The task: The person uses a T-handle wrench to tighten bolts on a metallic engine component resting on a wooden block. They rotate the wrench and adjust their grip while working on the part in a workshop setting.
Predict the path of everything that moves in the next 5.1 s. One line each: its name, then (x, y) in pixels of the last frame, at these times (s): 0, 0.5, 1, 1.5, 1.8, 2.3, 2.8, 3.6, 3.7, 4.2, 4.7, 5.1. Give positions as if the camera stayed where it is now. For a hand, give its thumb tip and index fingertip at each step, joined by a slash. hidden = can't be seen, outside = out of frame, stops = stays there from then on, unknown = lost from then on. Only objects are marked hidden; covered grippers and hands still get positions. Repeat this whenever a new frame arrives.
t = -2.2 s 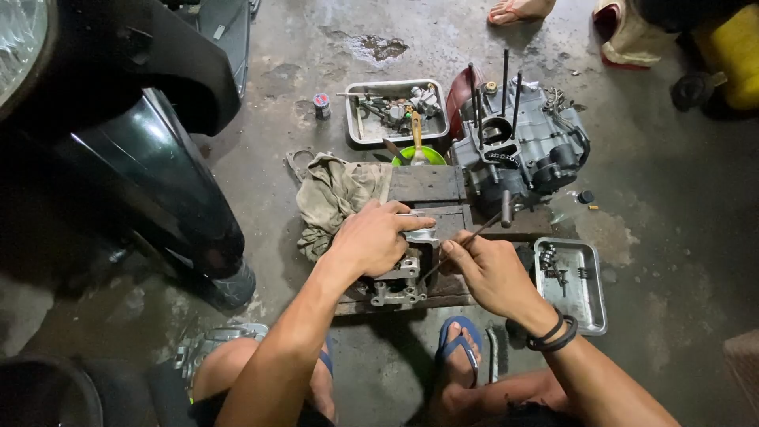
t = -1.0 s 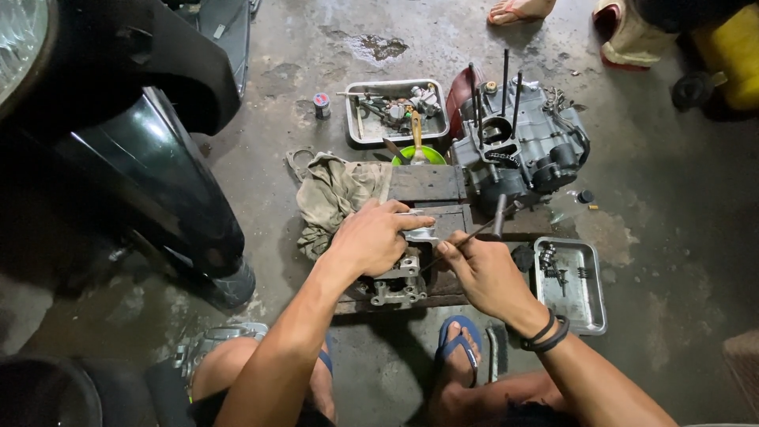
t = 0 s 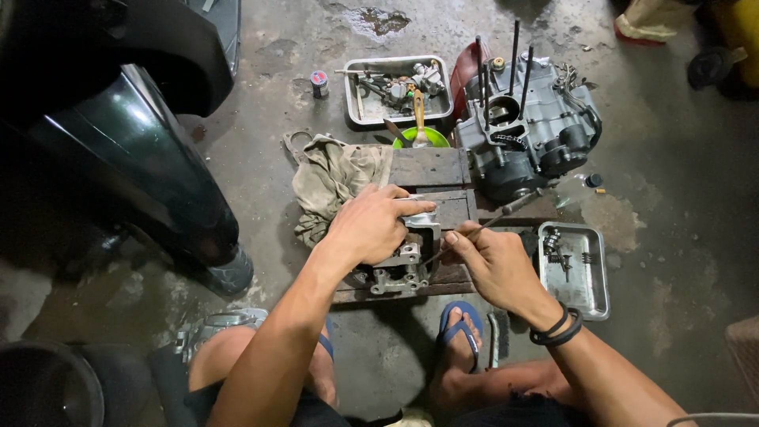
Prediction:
T-handle wrench: (476, 229) (476, 234) (488, 231) (481, 233) (475, 234) (473, 231) (470, 230) (467, 234) (471, 234) (465, 228) (470, 215) (471, 211)
left hand: (398, 224)/(433, 208) (398, 224)/(434, 208) (394, 222)/(429, 205) (396, 225)/(431, 206) (398, 226)/(432, 207) (398, 227)/(437, 210) (400, 229)/(438, 211) (401, 227)/(439, 213) (400, 227)/(438, 213) (405, 230)/(441, 214) (411, 225)/(443, 214) (418, 224)/(449, 215)

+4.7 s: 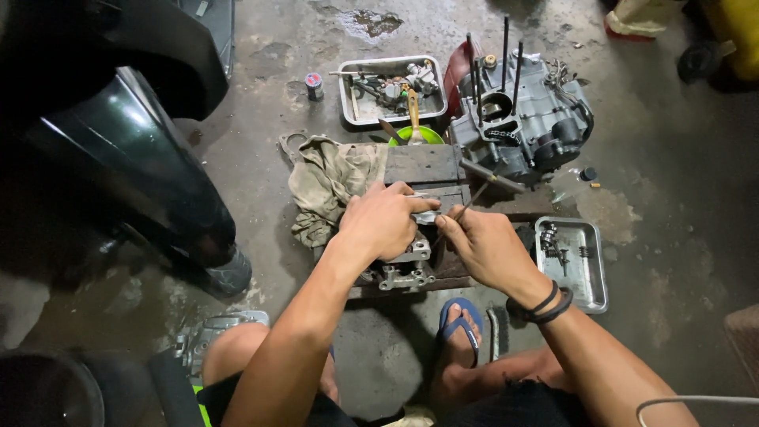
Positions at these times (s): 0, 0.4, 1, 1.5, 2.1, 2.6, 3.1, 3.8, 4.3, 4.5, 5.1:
T-handle wrench: (465, 209) (466, 205) (470, 209) (470, 211) (473, 211) (475, 213) (477, 229) (476, 227) (460, 230) (461, 226) (467, 225)
left hand: (407, 220)/(439, 208) (414, 219)/(444, 210) (413, 220)/(442, 212) (415, 221)/(441, 213) (415, 222)/(444, 213) (412, 222)/(441, 211) (385, 223)/(419, 198) (391, 224)/(421, 201) stops
right hand: (445, 220)/(453, 237) (446, 216)/(452, 236) (448, 218)/(453, 239) (447, 220)/(452, 240) (448, 222)/(456, 242) (447, 225)/(454, 242) (441, 239)/(446, 252) (442, 241)/(445, 254) (436, 241)/(443, 254) (436, 241)/(446, 254) (443, 235)/(445, 250)

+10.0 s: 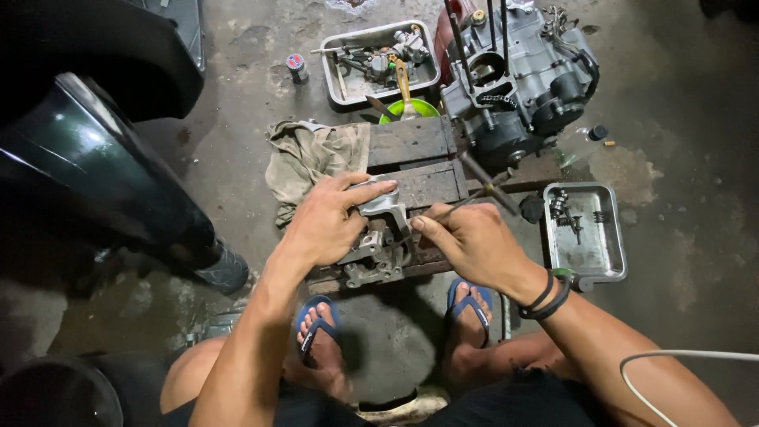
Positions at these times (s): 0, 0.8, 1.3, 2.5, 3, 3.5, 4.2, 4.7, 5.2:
T-handle wrench: (454, 208) (452, 207) (452, 210) (442, 218) (441, 220) (438, 230) (442, 223) (437, 229) (437, 228)
right hand: (420, 222)/(419, 236) (424, 220)/(425, 238) (421, 220)/(421, 237) (412, 228)/(412, 240) (409, 229)/(416, 243) (413, 241)/(415, 238) stops

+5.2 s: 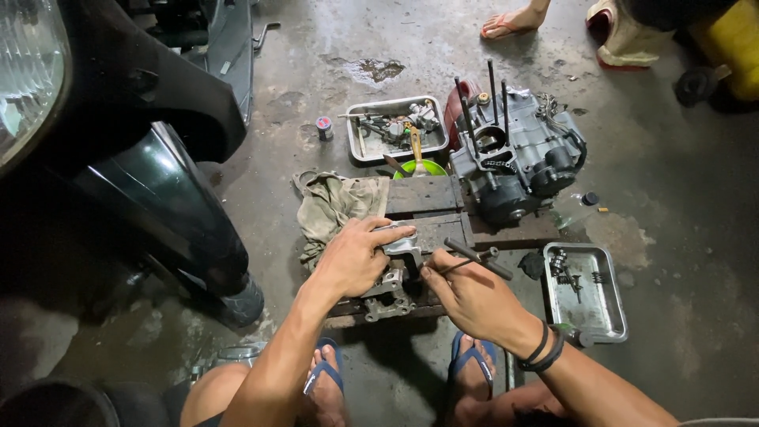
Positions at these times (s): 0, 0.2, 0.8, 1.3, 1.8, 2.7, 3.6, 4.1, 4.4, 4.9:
T-handle wrench: (449, 268) (453, 259) (454, 257) (439, 249) (459, 246) (461, 245) (468, 251) stops
metal cylinder head: (387, 273) (387, 273) (387, 273) (388, 272) (394, 273) (404, 273) (399, 272) (389, 272) stops
left hand: (381, 256)/(413, 229) (381, 255)/(413, 230) (381, 255)/(413, 230) (383, 252)/(417, 225) (384, 253)/(418, 231) (402, 250)/(436, 236) (395, 252)/(430, 235) (378, 254)/(411, 227) stops
right hand: (427, 273)/(431, 281) (431, 264)/(440, 277) (429, 267)/(438, 280) (415, 264)/(422, 270) (429, 255)/(434, 264) (438, 257)/(445, 268) (439, 261)/(444, 276) (432, 260)/(430, 275) stops

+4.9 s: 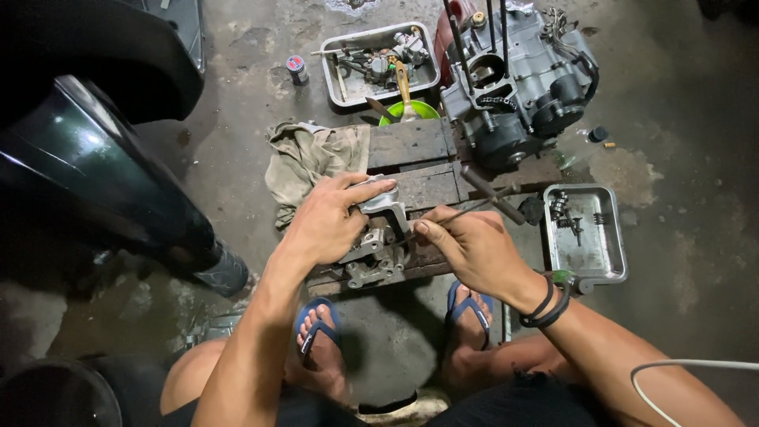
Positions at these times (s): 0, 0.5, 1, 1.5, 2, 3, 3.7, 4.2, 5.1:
T-handle wrench: (455, 215) (454, 218) (454, 219) (451, 221) (447, 229) (451, 215) stops
right hand: (421, 224)/(413, 236) (419, 224)/(411, 238) (419, 228)/(410, 239) (418, 230)/(412, 239) (410, 237)/(413, 236) (422, 222)/(414, 237) stops

